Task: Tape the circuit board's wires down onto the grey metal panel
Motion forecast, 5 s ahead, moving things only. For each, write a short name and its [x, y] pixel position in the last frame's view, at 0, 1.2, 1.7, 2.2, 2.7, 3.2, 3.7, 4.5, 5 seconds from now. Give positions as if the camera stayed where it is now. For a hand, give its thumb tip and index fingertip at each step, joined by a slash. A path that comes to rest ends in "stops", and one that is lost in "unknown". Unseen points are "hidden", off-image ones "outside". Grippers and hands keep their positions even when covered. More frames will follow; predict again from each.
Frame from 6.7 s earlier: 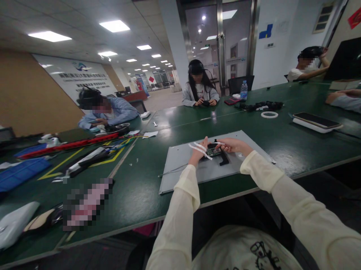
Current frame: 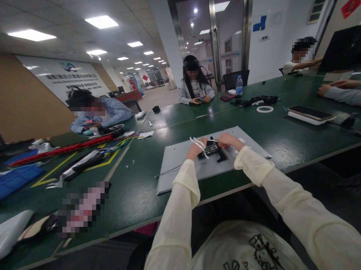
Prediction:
white tape strip: hidden hidden [192, 143] [196, 145] [196, 146] [190, 145] [189, 145] [193, 147] [207, 140]
white tape strip: hidden hidden [194, 147] [195, 150] [198, 152] [188, 150] [188, 151] [193, 152] [185, 150]
right hand: [215, 142]/[218, 144] [220, 143]/[221, 144] [219, 141]/[222, 144] [203, 148]/[201, 146] [204, 152]/[205, 150] [206, 147]/[208, 148] [207, 141]/[205, 142] [205, 150]/[204, 151] [213, 134]/[215, 138]

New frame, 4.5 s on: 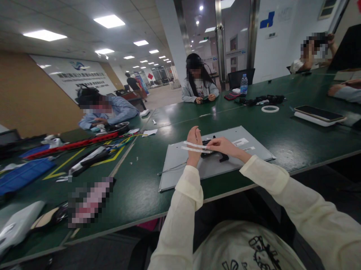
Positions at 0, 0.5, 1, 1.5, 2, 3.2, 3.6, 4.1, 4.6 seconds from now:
white tape strip: [196, 146] [210, 139] [225, 145] [223, 153] [222, 154] [219, 153] [224, 156] stops
white tape strip: [196, 150] [188, 149] [206, 160] [211, 165] [215, 165] [212, 171] [203, 168] [194, 164] [189, 151]
left hand: [198, 131]/[199, 127] [194, 129]/[200, 132] [219, 149]/[217, 157] [218, 153]/[217, 158] [220, 155]/[217, 159] [211, 158]/[210, 161] [207, 155]/[207, 160] [199, 150]/[199, 157] [172, 153]/[174, 152]
right hand: [208, 149]/[207, 149] [217, 133]/[218, 137] [224, 143]/[228, 146] [226, 148]/[230, 150] [227, 150]/[232, 151] [233, 147]/[235, 148] [224, 147]/[224, 147] [202, 174]/[197, 164] [192, 155]/[188, 153]

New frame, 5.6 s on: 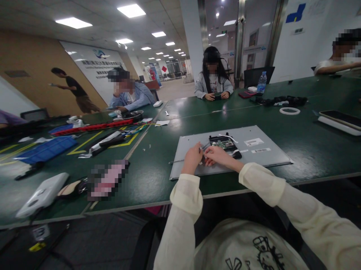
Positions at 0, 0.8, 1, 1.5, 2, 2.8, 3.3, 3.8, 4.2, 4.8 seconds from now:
grey metal panel: [230, 152] [230, 152] [230, 152] [230, 152] [230, 152] [245, 143] [274, 138] [278, 138] [279, 135] [288, 133]
white tape strip: [202, 149] [201, 150] [201, 149] [200, 146] [219, 137] [257, 118] stops
left hand: [201, 150]/[201, 143] [203, 154]/[204, 145] [202, 155]/[205, 146] [202, 159]/[205, 146] [202, 146]/[203, 143] [194, 143]/[196, 145] [197, 145]/[198, 147] [199, 146]/[200, 149] stops
right hand: [205, 156]/[205, 155] [205, 160]/[206, 164] [204, 162]/[206, 166] [202, 164]/[205, 168] [203, 174]/[200, 171] [207, 147]/[203, 144] [232, 128]/[232, 126] [244, 137]/[237, 133] [246, 132]/[240, 130] [252, 128]/[246, 126]

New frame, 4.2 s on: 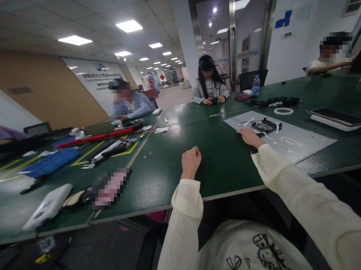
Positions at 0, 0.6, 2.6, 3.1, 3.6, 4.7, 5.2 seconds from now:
grey metal panel: [274, 135] [282, 133] stops

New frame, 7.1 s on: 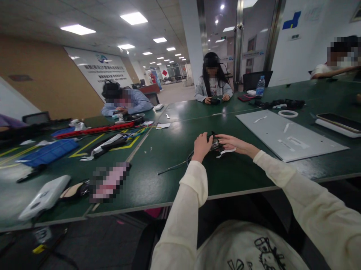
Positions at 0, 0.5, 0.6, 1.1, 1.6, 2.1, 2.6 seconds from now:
white tape strip: [228, 151] [226, 150] [225, 151] [217, 147] [222, 135] [216, 137] [219, 140]
left hand: [212, 137]/[208, 135] [212, 138]/[210, 140] [212, 138]/[210, 141] [212, 141]/[209, 142] [210, 130]/[219, 139] [214, 133]/[209, 140] [218, 137]/[214, 144]
right hand: [220, 143]/[216, 136] [223, 144]/[226, 147] [223, 146]/[229, 151] [222, 143]/[224, 151] [227, 133]/[225, 140] [227, 133]/[227, 138] [222, 140]/[224, 147]

